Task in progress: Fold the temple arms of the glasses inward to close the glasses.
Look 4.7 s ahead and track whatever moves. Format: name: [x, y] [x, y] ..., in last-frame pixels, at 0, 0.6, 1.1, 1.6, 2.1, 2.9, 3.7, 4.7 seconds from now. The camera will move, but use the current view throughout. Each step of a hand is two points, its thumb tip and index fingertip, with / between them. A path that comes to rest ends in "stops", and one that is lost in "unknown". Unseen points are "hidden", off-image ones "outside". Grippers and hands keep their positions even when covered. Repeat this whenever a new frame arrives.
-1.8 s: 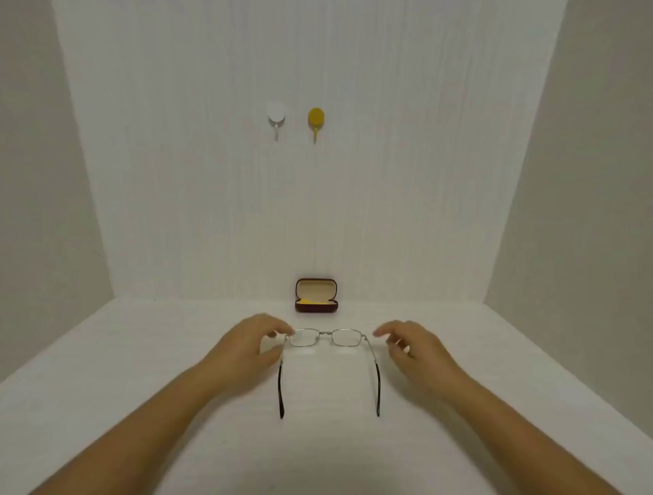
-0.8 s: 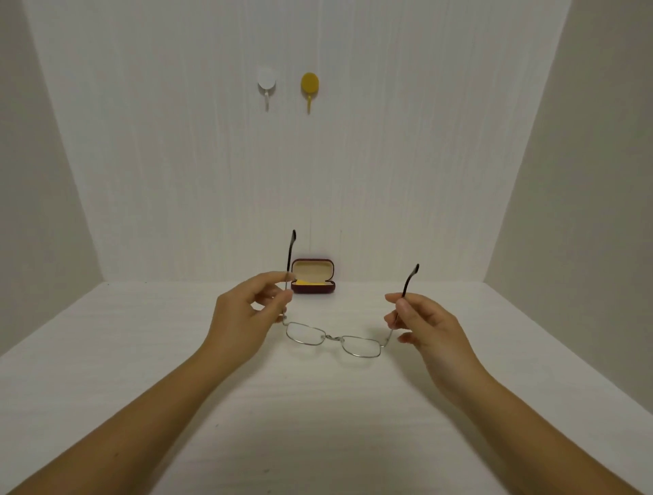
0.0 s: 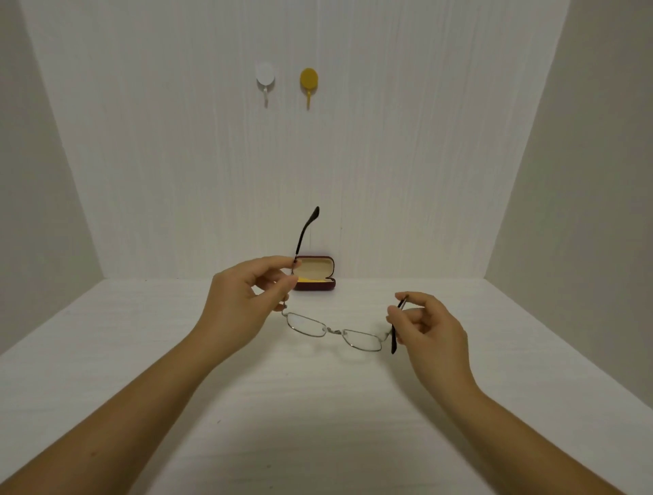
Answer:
folding wire-frame glasses: [335, 332] [336, 333] [344, 328] [345, 319] [346, 319] [350, 308] [345, 310] [354, 313]
left hand: [292, 278]/[301, 263] [292, 279]/[299, 262] [300, 288]/[330, 272] [311, 287]/[303, 259] [304, 290]/[326, 264] [324, 292]/[328, 274] [321, 287]/[332, 262] [360, 324]/[356, 286]
right hand: [392, 306]/[394, 298] [353, 350]/[340, 318] [359, 341]/[357, 318] [359, 333]/[360, 311] [359, 334]/[361, 311] [365, 330]/[354, 305] [374, 306]/[365, 283] [363, 329]/[358, 294]

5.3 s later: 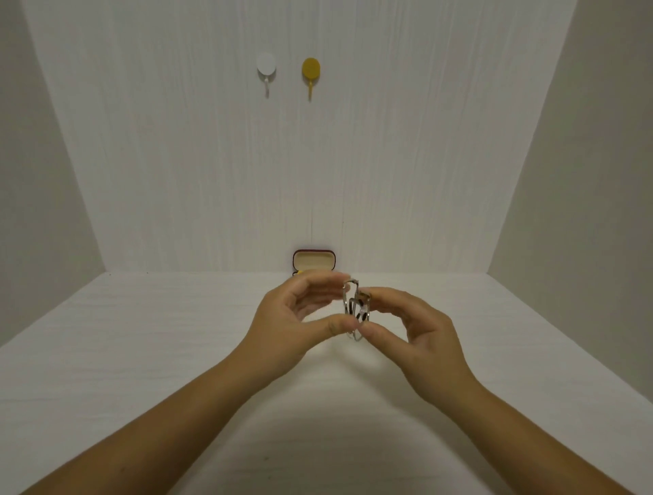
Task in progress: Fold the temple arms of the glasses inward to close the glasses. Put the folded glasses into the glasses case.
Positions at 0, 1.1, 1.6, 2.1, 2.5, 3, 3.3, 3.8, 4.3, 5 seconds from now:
folding wire-frame glasses: [356, 309] [345, 329] [335, 326] [340, 341] [337, 346] [337, 322] [348, 338] [360, 342] [352, 313] [343, 336]
left hand: [365, 329]/[354, 277] [357, 343]/[371, 287] [346, 352]/[354, 293] [352, 371]/[364, 315] [335, 351]/[351, 328] [344, 343]/[358, 298] [347, 350]/[354, 316] [353, 347]/[364, 328] [356, 330]/[365, 284] [337, 352]/[346, 313]
right hand: [359, 326]/[355, 291] [353, 335]/[356, 318] [351, 334]/[348, 312] [345, 348]/[354, 333] [347, 351]/[344, 337] [357, 328]/[371, 284] [351, 348]/[355, 305] [353, 344]/[353, 316] [365, 327]/[365, 278] [353, 346]/[357, 320]

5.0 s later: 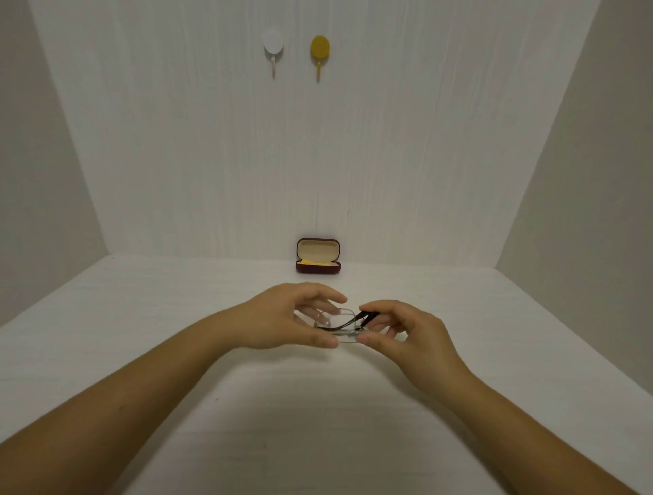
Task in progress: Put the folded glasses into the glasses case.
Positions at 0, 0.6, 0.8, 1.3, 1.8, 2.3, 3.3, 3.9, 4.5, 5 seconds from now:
folding wire-frame glasses: [345, 326] [364, 314] [365, 313] [353, 320] [335, 341] [327, 355] [329, 346] [328, 348] [324, 348] [317, 349]
maroon glasses case: [318, 256] [318, 256] [325, 261] [333, 321] [326, 342] [324, 344] [320, 343] [320, 343] [317, 343] [314, 341]
left hand: [338, 342]/[349, 302] [307, 272]/[305, 266] [311, 272]/[307, 272] [314, 344]/[308, 348] [324, 369]/[302, 306] [323, 371]/[310, 307] [321, 370]/[310, 311] [321, 369]/[311, 310] [323, 371]/[314, 312] [321, 369]/[311, 308]
right hand: [355, 336]/[360, 310] [375, 326]/[382, 300] [375, 325]/[382, 297] [368, 332]/[367, 306] [356, 342]/[352, 330] [372, 361]/[330, 340] [332, 358]/[336, 326] [350, 349]/[353, 357] [333, 351]/[326, 337] [338, 339]/[331, 330]

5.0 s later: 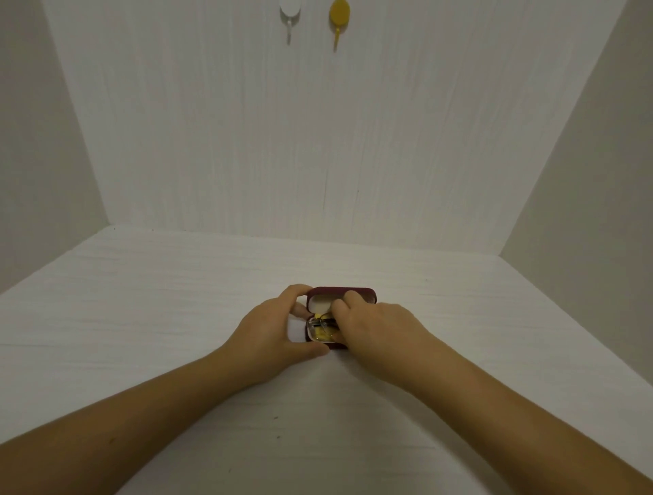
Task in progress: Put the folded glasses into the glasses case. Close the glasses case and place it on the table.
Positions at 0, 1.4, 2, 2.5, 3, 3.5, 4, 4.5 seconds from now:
folding wire-frame glasses: [326, 328] [344, 328] [340, 328] [337, 332] [339, 331] hidden hidden hidden
maroon glasses case: [337, 316] [339, 320] [339, 320] [337, 323] [339, 323] [341, 307] [335, 302] [350, 277]
left hand: [331, 347]/[321, 286] [323, 329]/[325, 321] [321, 324]/[314, 325] [331, 361]/[317, 282] [331, 351]/[318, 279] [335, 323]/[316, 274] [333, 318]/[324, 279] [317, 293]/[310, 257]
right hand: [348, 318]/[341, 309] [365, 301]/[356, 299] [363, 302]/[359, 297] [363, 307]/[355, 299] [361, 312]/[355, 291] [380, 286]/[361, 275] [366, 313]/[351, 286] [373, 288]/[366, 271]

